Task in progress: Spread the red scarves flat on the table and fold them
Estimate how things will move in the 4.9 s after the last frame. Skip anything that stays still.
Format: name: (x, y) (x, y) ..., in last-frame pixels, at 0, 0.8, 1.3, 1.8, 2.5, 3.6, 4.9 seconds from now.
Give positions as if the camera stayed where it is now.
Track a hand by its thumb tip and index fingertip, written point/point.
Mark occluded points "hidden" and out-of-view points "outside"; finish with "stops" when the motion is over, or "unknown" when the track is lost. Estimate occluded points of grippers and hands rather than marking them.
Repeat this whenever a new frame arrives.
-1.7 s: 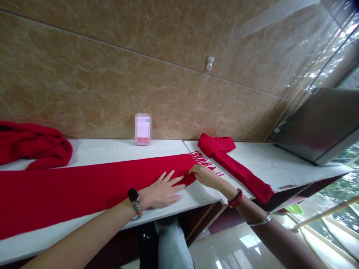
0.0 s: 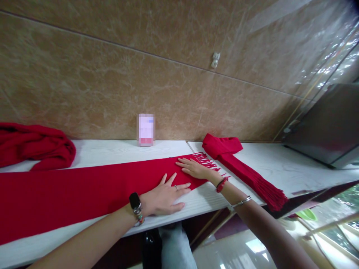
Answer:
left hand: (185, 206)/(193, 191) (185, 205)/(192, 191) (180, 192)/(185, 188) (190, 188)/(190, 184) (192, 189)/(197, 188) (195, 188)/(195, 184) (188, 183)/(177, 167)
right hand: (183, 170)/(176, 164) (190, 164)/(186, 157) (208, 186)/(200, 182) (204, 177)/(202, 180) (210, 182)/(203, 185) (207, 178)/(193, 177) (195, 165)/(188, 163)

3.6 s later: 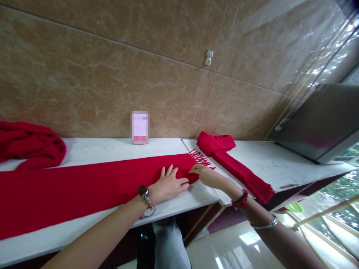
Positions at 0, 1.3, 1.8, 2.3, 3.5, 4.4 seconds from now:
left hand: (188, 185)/(188, 181) (181, 180)/(172, 164) unknown
right hand: (200, 175)/(187, 174) (189, 163)/(182, 161) unknown

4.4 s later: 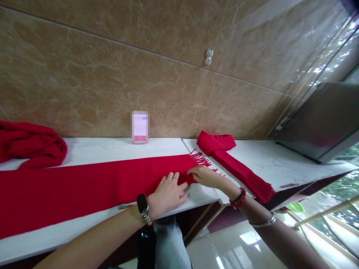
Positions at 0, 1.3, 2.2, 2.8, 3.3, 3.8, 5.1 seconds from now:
red fringed scarf: (85, 187) (86, 187) (89, 188) (91, 188) (92, 189) (91, 187) (79, 192)
left hand: (187, 194)/(186, 186) (193, 202)/(189, 183) (191, 198)/(188, 183) (188, 192)/(186, 178) (175, 176)/(171, 164) (177, 171)/(173, 158) (143, 165)/(142, 158)
right hand: (194, 175)/(185, 176) (185, 167)/(178, 168) (183, 167)/(174, 165) (185, 160)/(181, 154) (187, 160)/(182, 154) (180, 167)/(176, 157) (180, 164)/(174, 158)

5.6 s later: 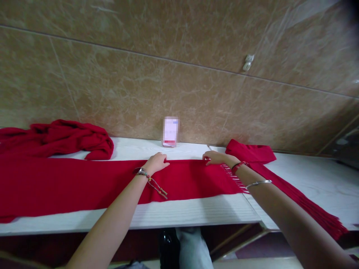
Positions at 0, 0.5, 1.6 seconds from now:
red fringed scarf: (122, 183) (124, 183) (120, 195)
left hand: (168, 164)/(165, 162) (161, 165)/(157, 164) (120, 191)/(122, 191)
right hand: (207, 165)/(203, 162) (214, 162)/(211, 162) (234, 182)/(230, 183)

